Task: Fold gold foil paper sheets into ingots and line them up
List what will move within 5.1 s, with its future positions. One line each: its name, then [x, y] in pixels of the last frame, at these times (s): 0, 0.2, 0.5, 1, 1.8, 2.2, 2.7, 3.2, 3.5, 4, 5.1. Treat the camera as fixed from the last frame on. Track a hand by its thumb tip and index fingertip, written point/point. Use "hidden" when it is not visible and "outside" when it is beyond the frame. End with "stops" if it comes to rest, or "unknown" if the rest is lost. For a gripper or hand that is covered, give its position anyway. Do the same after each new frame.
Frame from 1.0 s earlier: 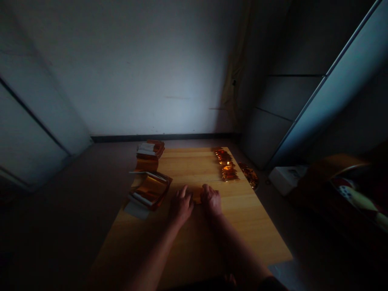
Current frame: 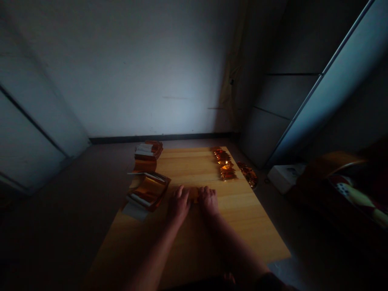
left hand: [188, 199]/[189, 190] [189, 198]/[189, 192] [189, 199]/[189, 191] [189, 199]/[190, 190] [184, 198]/[183, 193] [187, 200]/[182, 187] [182, 202]/[189, 192] [189, 202]/[191, 195] [189, 203]/[192, 195] [190, 201]/[192, 193] [186, 190]/[186, 182]
right hand: [201, 194]/[200, 193] [202, 194]/[200, 193] [204, 194]/[203, 193] [199, 197]/[203, 195] [198, 198]/[203, 195] [198, 199]/[202, 195] [206, 198]/[203, 194] [203, 205]/[204, 197] [204, 202]/[205, 197] [203, 198]/[204, 194] [203, 188]/[201, 185]

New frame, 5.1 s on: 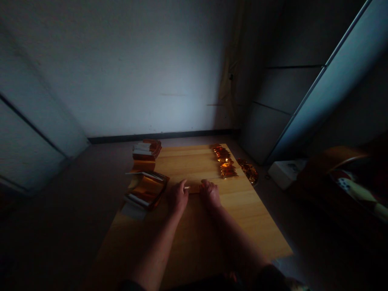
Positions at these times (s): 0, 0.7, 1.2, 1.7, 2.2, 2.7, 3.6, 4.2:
left hand: [186, 188]/[186, 180] [186, 189]/[190, 188] [190, 190]/[189, 191] [188, 191]/[191, 190] [182, 194]/[190, 187] [185, 193]/[189, 185] [186, 193]/[190, 193] [188, 194]/[192, 194]
right hand: [203, 186]/[201, 183] [202, 187]/[201, 188] [198, 189]/[201, 188] [205, 190]/[202, 189] [207, 190]/[203, 185] [207, 191]/[203, 188] [209, 193]/[204, 191] [203, 193]/[200, 192]

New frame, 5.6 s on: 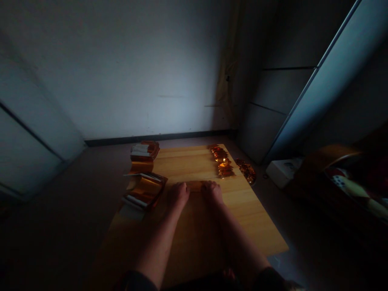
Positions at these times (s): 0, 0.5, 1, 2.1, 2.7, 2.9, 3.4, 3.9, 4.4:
left hand: [187, 187]/[185, 190] [187, 188]/[186, 189] [190, 189]/[193, 190] [189, 196]/[193, 196] [188, 197]/[193, 195] [189, 197]/[193, 194] [189, 198]/[194, 193] [189, 198]/[192, 193] [188, 199]/[190, 191]
right hand: [205, 186]/[202, 186] [205, 187]/[204, 188] [204, 186]/[204, 185] [198, 188]/[204, 186] [206, 189]/[205, 185] [209, 188]/[205, 185] [202, 185]/[198, 183] [195, 187]/[196, 185] [197, 188]/[198, 183]

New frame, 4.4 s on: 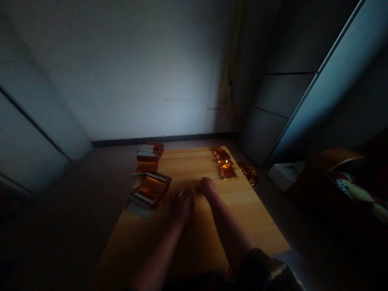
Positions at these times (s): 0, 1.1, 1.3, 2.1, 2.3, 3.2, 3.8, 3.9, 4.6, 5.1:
right hand: [199, 188]/[201, 184] [202, 190]/[202, 185] [204, 190]/[203, 186] [206, 192]/[203, 190] [206, 191]/[207, 181] [201, 194]/[202, 191] [202, 198]/[198, 190] stops

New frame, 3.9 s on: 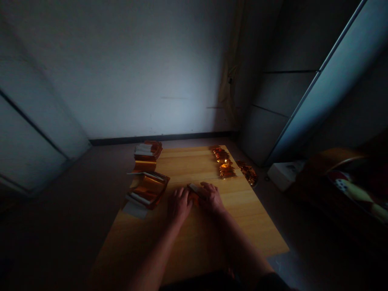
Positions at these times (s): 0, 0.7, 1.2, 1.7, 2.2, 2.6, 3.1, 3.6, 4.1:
left hand: [190, 198]/[189, 191] [189, 198]/[189, 190] [190, 198]/[190, 189] [190, 198]/[190, 191] [190, 200]/[193, 198] [189, 199]/[192, 198] [189, 199]/[190, 200] [191, 202]/[196, 197] [190, 202]/[194, 201]
right hand: [200, 199]/[196, 190] [197, 199]/[194, 189] [197, 199]/[196, 185] [204, 192]/[201, 192] [202, 190]/[200, 192] [201, 191]/[200, 192] stops

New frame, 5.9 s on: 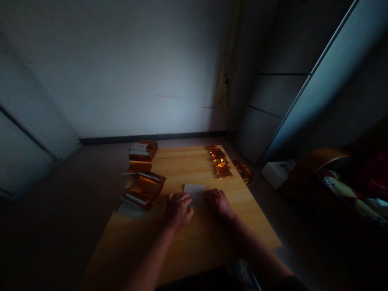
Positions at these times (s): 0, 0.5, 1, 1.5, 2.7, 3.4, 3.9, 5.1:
right hand: [206, 200]/[203, 199] [199, 190]/[199, 186] [198, 189]/[197, 190] [195, 197]/[193, 196] [202, 207]/[199, 199] [199, 204]/[198, 199] [199, 200]/[199, 199] [199, 196]/[199, 197]

